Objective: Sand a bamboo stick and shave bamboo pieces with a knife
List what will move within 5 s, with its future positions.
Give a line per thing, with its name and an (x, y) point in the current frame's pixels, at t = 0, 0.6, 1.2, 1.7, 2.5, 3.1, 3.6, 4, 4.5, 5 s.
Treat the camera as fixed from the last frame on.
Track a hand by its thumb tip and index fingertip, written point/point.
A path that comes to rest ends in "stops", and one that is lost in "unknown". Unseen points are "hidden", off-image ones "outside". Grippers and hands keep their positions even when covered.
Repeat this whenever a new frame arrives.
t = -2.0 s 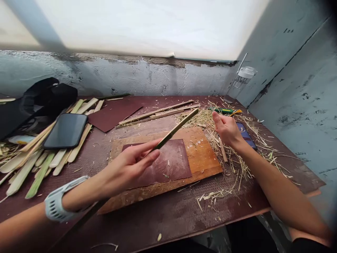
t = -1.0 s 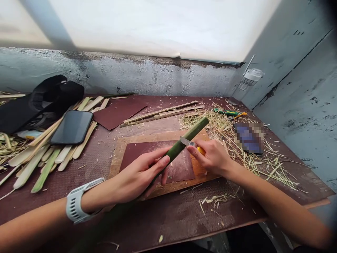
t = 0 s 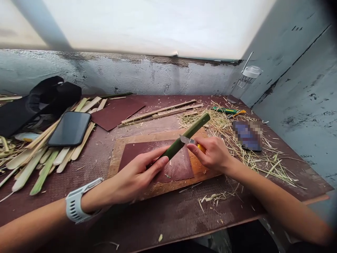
yellow-handled utility knife: (196, 144) (203, 137) (212, 129) (211, 128) (210, 126) (202, 134) (200, 138) (204, 133) (208, 129) (191, 144)
left hand: (170, 160)/(176, 147) (169, 160)/(175, 147) (170, 159)/(174, 147) (169, 158)/(174, 146) (169, 154)/(172, 148) (171, 158)/(173, 148) (173, 159)/(177, 155) (172, 159)/(175, 151) (171, 155)/(169, 157) (171, 155)/(171, 157)
right hand: (187, 147)/(196, 152) (194, 136)/(206, 144) (202, 128)/(214, 138) (213, 118)/(220, 132) (202, 126)/(206, 128) (196, 134)/(201, 137) (195, 137)/(199, 140) (200, 132)/(205, 135) (201, 129)/(207, 135) (186, 146)/(194, 150)

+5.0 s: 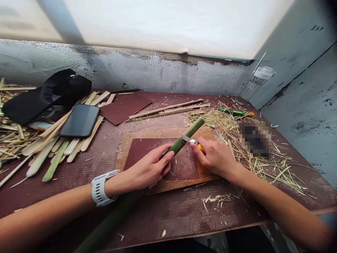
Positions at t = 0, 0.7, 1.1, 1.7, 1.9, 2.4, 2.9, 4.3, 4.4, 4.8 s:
yellow-handled utility knife: (197, 144) (200, 141) (201, 141) (203, 140) (204, 139) (203, 141) (213, 133) (258, 118) (260, 125) (260, 133)
right hand: (192, 146)/(200, 150) (196, 142)/(202, 145) (194, 145)/(201, 148) (197, 142)/(202, 146) (201, 137)/(205, 140) (196, 142)/(202, 146) (205, 133)/(210, 138) (247, 120)/(256, 123) (246, 127)/(259, 129) (242, 136)/(259, 131)

